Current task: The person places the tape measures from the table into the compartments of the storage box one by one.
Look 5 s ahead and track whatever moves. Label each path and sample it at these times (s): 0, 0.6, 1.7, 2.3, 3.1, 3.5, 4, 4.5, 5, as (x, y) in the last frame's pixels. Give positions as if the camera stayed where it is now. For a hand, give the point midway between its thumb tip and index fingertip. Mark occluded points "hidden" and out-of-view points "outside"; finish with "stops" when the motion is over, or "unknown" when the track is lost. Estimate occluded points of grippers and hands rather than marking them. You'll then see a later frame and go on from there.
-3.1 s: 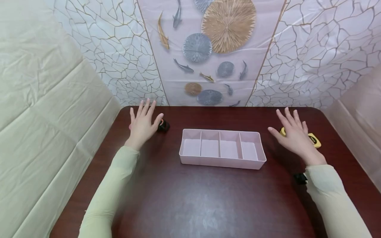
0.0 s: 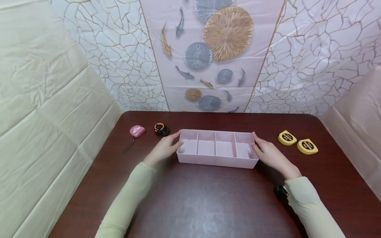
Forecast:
yellow tape measure: (287, 138) (287, 138) (287, 138) (287, 138) (287, 138) (287, 138) (287, 137) (285, 137) (279, 136)
right hand: (254, 138) (255, 137) (265, 126) (284, 123) (296, 134) (295, 135) (287, 136) (286, 137) (279, 136)

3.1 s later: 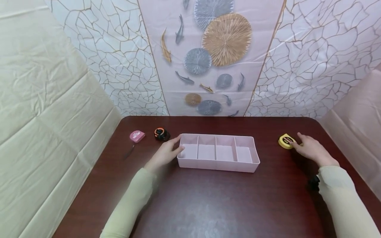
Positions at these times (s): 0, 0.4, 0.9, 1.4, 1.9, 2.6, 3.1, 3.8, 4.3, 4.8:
yellow tape measure: (287, 141) (287, 141) (287, 141) (286, 141) (279, 140) (277, 140) (277, 140) (278, 141) (280, 139) (284, 133)
right hand: (296, 138) (295, 138) (288, 140) (286, 141) (280, 140) (277, 140) (277, 140) (277, 140) (280, 138) (284, 132)

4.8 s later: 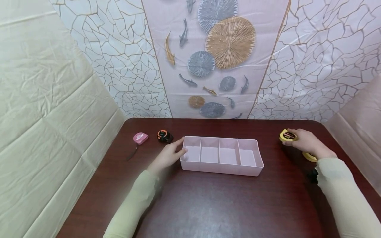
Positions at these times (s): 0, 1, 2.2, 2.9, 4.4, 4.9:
yellow tape measure: (288, 136) (296, 127) (290, 109) (293, 95) (251, 81) (232, 76)
right hand: (288, 135) (294, 125) (288, 109) (291, 96) (250, 81) (232, 77)

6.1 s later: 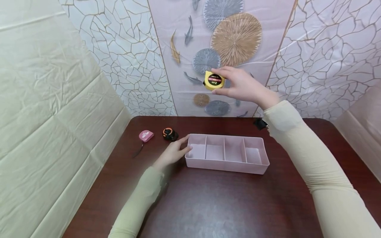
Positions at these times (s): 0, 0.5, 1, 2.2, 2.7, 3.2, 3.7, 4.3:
yellow tape measure: (214, 81) (209, 89) (205, 100) (202, 121) (202, 127) (200, 135) (196, 139) (198, 142)
right hand: (216, 82) (210, 91) (207, 101) (203, 122) (204, 128) (201, 136) (199, 141) (200, 144)

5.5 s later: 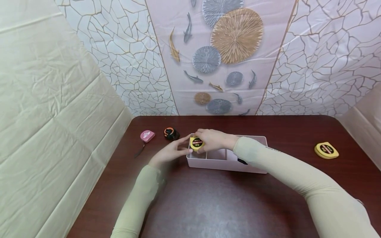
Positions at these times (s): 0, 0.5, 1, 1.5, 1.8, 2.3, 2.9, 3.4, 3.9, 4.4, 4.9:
yellow tape measure: (197, 143) (197, 144) (198, 144) (197, 146) (198, 149) stops
right hand: (199, 144) (199, 145) (199, 145) (200, 147) (199, 146) (200, 145) (205, 139) (212, 135) (222, 130) (234, 128) (251, 126)

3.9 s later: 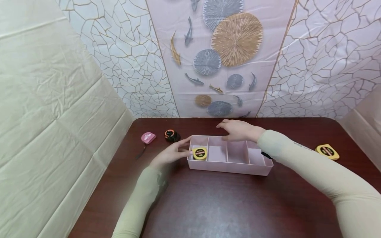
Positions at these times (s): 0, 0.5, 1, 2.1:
right hand: (223, 132) (235, 130) (252, 128) (287, 134)

